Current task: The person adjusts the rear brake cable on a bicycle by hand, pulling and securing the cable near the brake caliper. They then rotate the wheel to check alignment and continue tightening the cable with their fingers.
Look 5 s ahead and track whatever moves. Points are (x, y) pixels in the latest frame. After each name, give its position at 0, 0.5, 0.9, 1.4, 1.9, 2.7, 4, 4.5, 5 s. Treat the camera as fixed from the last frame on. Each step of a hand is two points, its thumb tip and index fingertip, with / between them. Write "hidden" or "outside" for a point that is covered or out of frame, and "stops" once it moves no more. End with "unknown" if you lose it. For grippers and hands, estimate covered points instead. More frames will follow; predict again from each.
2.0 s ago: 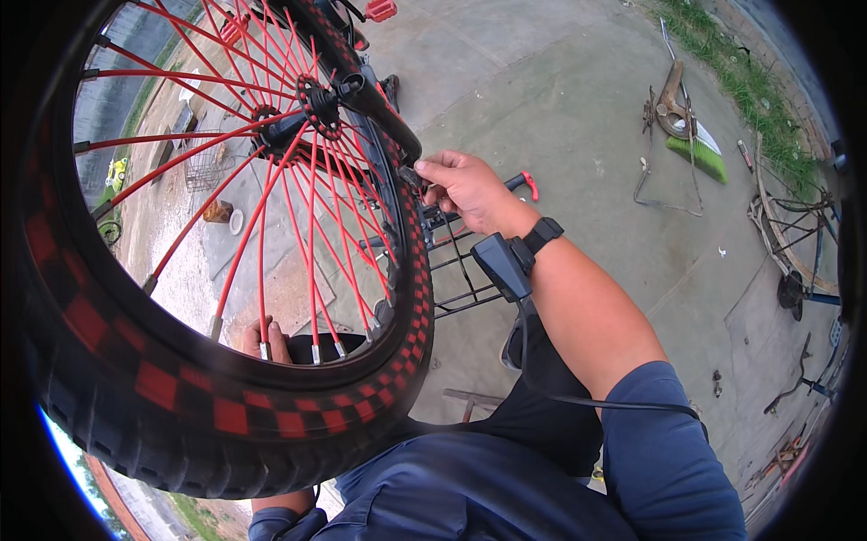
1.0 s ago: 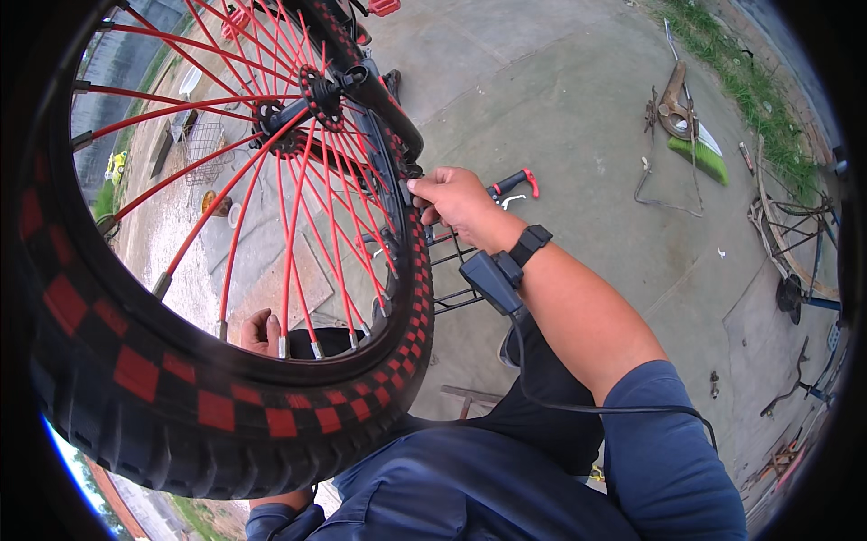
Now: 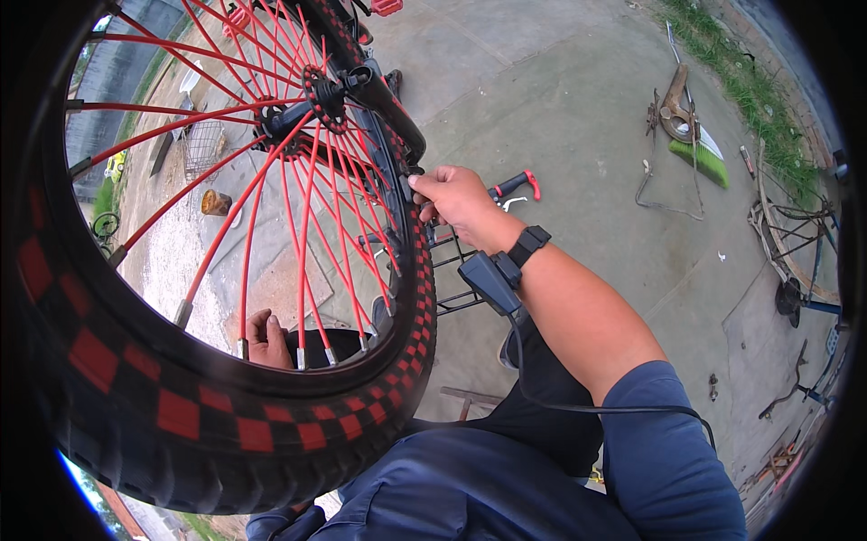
right hand: (411, 177)/(417, 190) (406, 179)/(415, 188) (407, 178)/(414, 188) (408, 177)/(414, 188) (419, 171)/(415, 174) (417, 182)/(408, 174) (415, 187)/(415, 174) (404, 191)/(405, 180) (399, 188)/(405, 182)

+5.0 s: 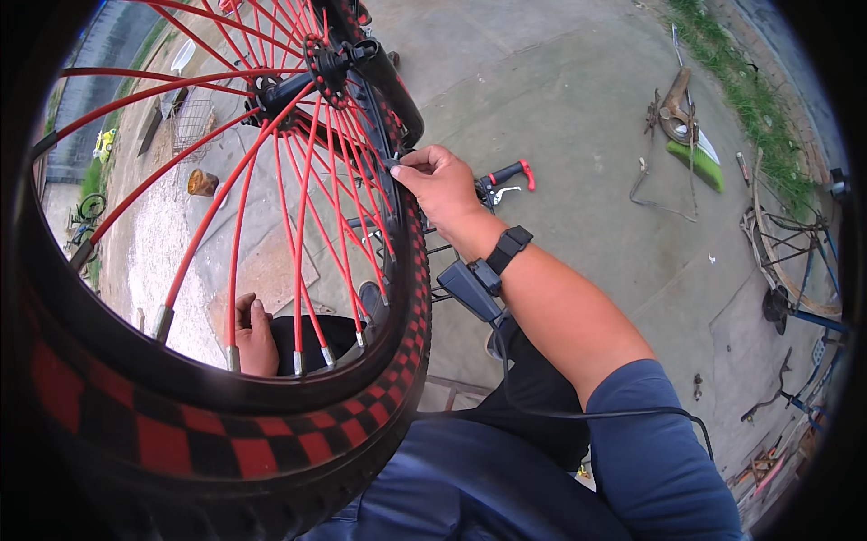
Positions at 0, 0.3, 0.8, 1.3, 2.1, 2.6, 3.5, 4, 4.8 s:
small black brake pad: (390, 164) (390, 164) (388, 163) (385, 163) (388, 165) (388, 176) (393, 194) (392, 208) (391, 193)
left hand: (255, 302)/(256, 296) (256, 302)/(256, 296) (255, 301)/(253, 296) (257, 300)/(256, 297) (257, 303)/(255, 295) (257, 300)/(256, 292) (258, 293)/(257, 288) (259, 289)/(262, 281) (379, 187)/(376, 206)
right hand: (394, 170)/(400, 164) (395, 170)/(403, 167) (393, 168)/(407, 169) (391, 169)/(405, 169) (398, 182)/(386, 153) (396, 193)/(384, 166) (403, 211)/(389, 186) (405, 218)/(396, 196) (405, 204)/(399, 187)

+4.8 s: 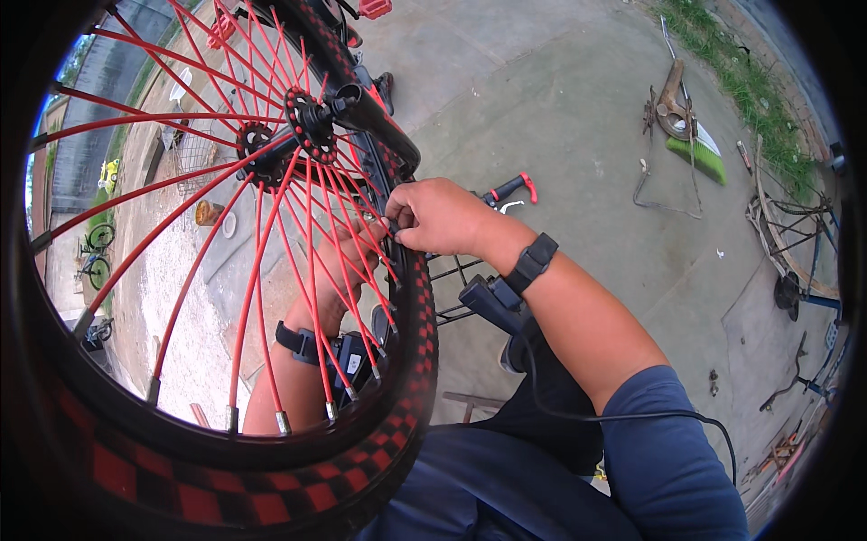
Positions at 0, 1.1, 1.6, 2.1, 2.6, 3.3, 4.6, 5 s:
small black brake pad: (390, 226) (390, 209) (378, 194) (382, 188) (379, 189) (383, 195) (378, 188) (369, 192)
left hand: (378, 221)/(377, 239) (379, 206)/(370, 222) (369, 203)/(378, 211) (367, 203)/(382, 198) (372, 195)/(382, 198) (370, 191)/(378, 200) (370, 208)/(371, 197) (370, 209)/(373, 200)
right hand: (405, 235)/(398, 218) (399, 201)/(394, 198) (395, 191)/(389, 184) (395, 186)/(391, 177) (398, 191)/(374, 178) (397, 206)/(373, 180) (383, 204)/(376, 172) (382, 204)/(376, 172)

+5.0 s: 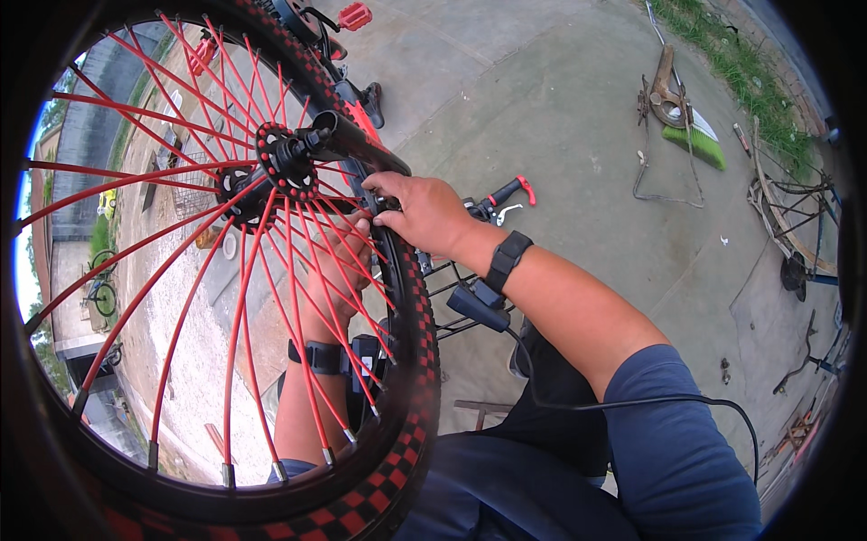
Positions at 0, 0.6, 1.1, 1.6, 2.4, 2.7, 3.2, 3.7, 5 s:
small black brake pad: (371, 203) (384, 200) (383, 205) (382, 209) (384, 206) (384, 204) (384, 204) stops
right hand: (385, 214)/(377, 182) (393, 217)/(384, 183) (391, 224)/(379, 188) (394, 228)/(379, 192) (393, 224)/(380, 189) (392, 219)/(384, 189) (393, 220)/(386, 190) (397, 221)/(386, 192) (401, 219)/(386, 191)

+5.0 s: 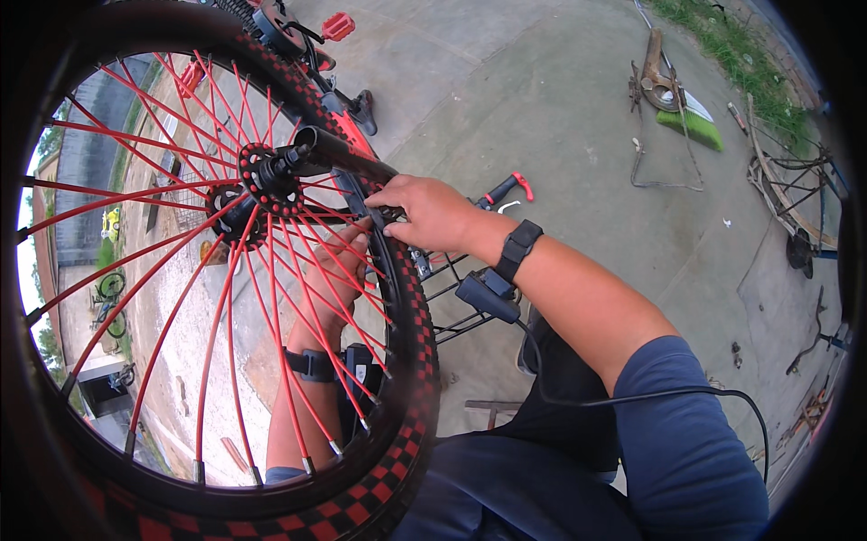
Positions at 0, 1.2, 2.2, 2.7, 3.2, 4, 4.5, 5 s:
left hand: (363, 235)/(369, 222) (378, 236)/(382, 215) (350, 246)/(359, 236) (358, 248)/(363, 230) (373, 243)/(378, 222) (368, 247)/(375, 218) (367, 248)/(372, 218) (365, 248)/(368, 217)
right hand: (388, 231)/(370, 205) (400, 209)/(400, 204) (398, 205)/(396, 197) (399, 210)/(396, 200) (402, 210)/(398, 202) (393, 205)/(399, 216) (389, 205)/(394, 215) (387, 205)/(391, 212)

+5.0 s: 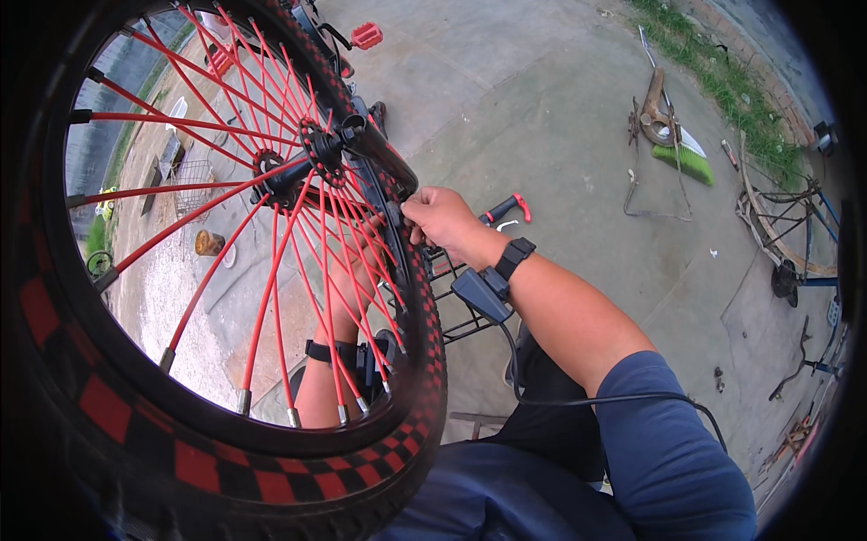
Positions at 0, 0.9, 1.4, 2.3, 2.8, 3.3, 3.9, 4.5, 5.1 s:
left hand: (377, 244)/(382, 216) (370, 241)/(376, 249) (337, 265)/(346, 260) (339, 300)/(346, 293) (435, 308)/(444, 302) (437, 251)/(449, 246) (441, 236)/(452, 225) (380, 273)/(383, 270) (385, 232)/(364, 223)

